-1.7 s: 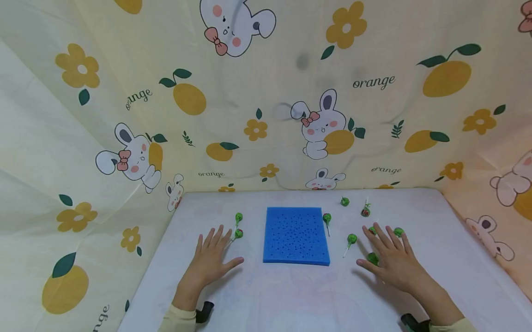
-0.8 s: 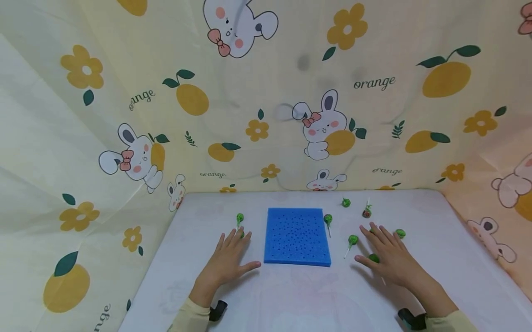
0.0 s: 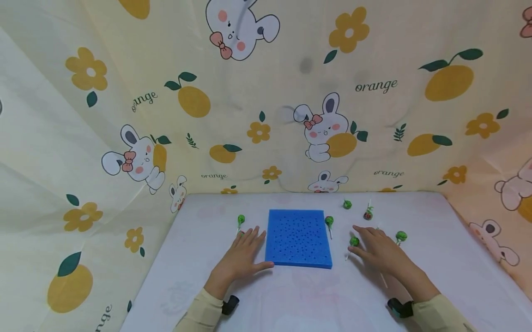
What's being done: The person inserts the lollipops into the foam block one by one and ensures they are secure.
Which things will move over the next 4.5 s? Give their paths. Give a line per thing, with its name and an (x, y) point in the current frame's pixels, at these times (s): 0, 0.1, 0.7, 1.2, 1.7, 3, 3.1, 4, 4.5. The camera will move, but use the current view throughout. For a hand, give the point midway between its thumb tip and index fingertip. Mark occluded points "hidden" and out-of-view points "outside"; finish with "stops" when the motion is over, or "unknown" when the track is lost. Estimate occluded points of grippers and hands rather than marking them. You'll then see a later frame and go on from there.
green and red lollipop: (354, 242) (354, 242) (354, 242) (353, 241) (354, 240) (340, 231) (338, 231) (311, 214) (304, 208)
right hand: (356, 239) (355, 238) (354, 241) (353, 242) (353, 241) (341, 233) (339, 233) (314, 215) (306, 210)

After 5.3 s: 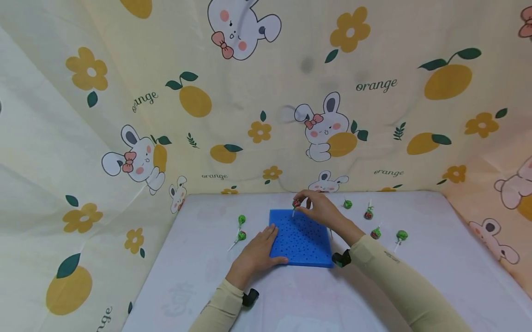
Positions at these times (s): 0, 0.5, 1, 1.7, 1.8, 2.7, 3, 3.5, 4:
green and red lollipop: (296, 204) (292, 202) (287, 203) (287, 204) (287, 205) stops
right hand: (300, 205) (295, 203) (290, 205) (290, 207) stops

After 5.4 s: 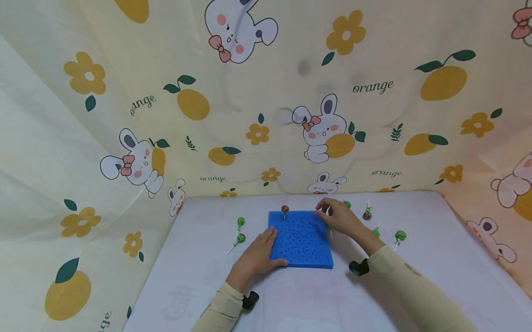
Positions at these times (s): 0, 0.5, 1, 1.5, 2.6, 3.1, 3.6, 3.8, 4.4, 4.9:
green and red lollipop: (329, 220) (329, 220) (329, 222) (329, 222) (329, 222) (330, 222) (331, 218) (330, 216) (325, 212) (315, 209)
right hand: (321, 212) (331, 212) (334, 216) (333, 217) (332, 221) (332, 222) (331, 219) (330, 218) (326, 213) (317, 211)

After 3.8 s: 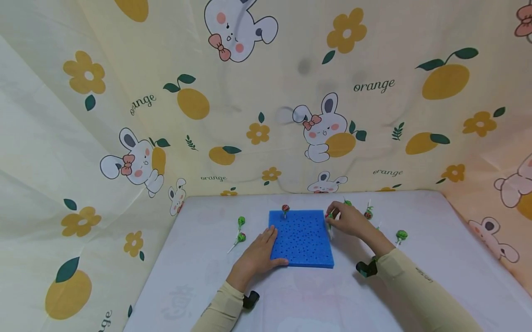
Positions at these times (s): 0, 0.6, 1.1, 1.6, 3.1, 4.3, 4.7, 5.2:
green and red lollipop: (331, 216) (326, 211) (316, 209) (307, 206) (304, 205) (303, 208) stops
right hand: (331, 217) (327, 213) (318, 211) (311, 208) (306, 206) (305, 209) stops

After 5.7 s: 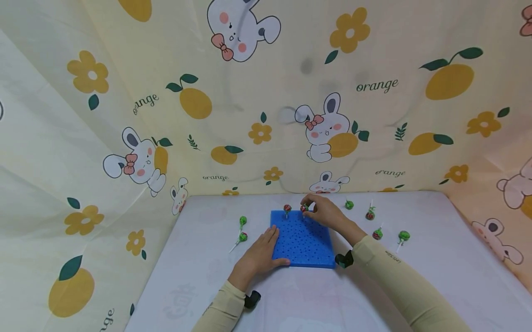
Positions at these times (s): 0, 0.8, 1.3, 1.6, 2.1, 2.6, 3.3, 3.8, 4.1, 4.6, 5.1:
right hand: (307, 210) (310, 209) (317, 210) (324, 212) (336, 216) (348, 219) (370, 227) (379, 232) (380, 234) stops

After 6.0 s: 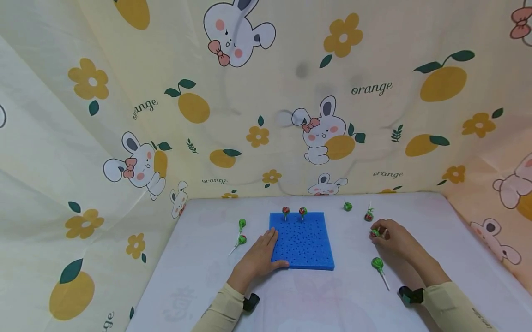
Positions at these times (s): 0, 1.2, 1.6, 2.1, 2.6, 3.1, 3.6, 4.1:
green and red lollipop: (375, 233) (351, 224) (344, 218) (333, 215) (328, 211) (323, 208) stops
right hand: (376, 236) (354, 226) (346, 221) (336, 215) (331, 212) (326, 208) stops

